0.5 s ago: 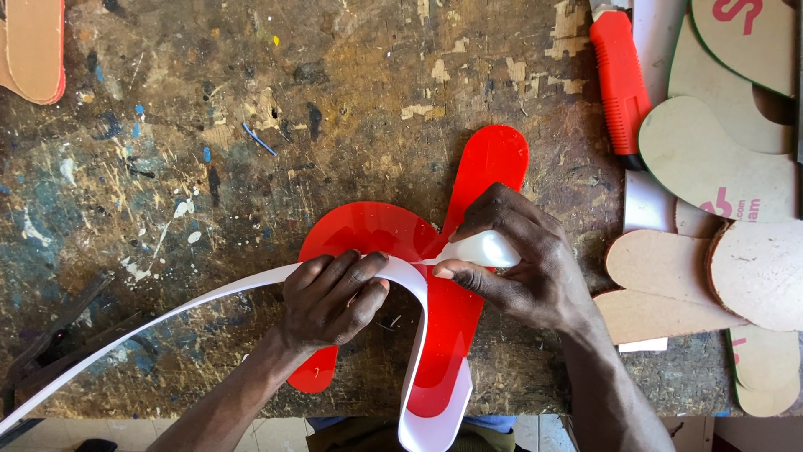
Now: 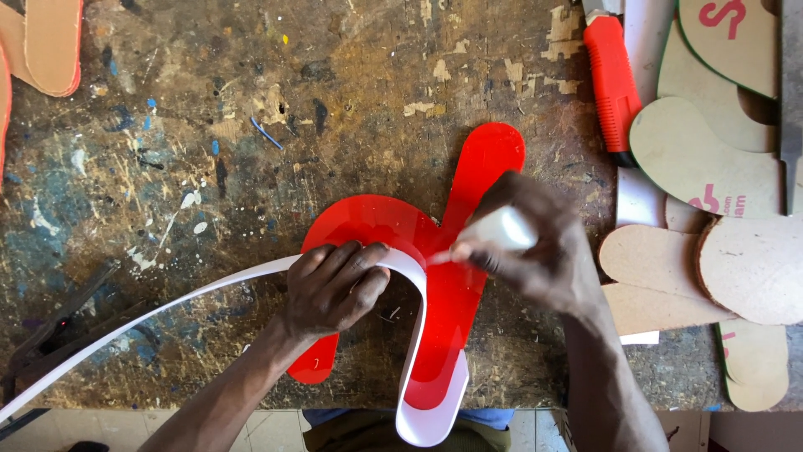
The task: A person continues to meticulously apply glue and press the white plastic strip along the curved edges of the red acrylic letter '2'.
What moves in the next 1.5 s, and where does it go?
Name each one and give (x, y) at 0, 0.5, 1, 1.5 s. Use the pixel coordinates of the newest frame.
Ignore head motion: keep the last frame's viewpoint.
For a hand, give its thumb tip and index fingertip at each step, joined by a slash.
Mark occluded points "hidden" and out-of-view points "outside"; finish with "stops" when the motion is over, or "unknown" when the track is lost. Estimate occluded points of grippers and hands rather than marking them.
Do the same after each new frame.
small white glue bottle: (497, 234) (479, 250) (489, 270) (563, 178)
right hand: (454, 251)/(463, 230) (446, 279)/(450, 244) (454, 297)/(455, 265) (525, 195)/(569, 135)

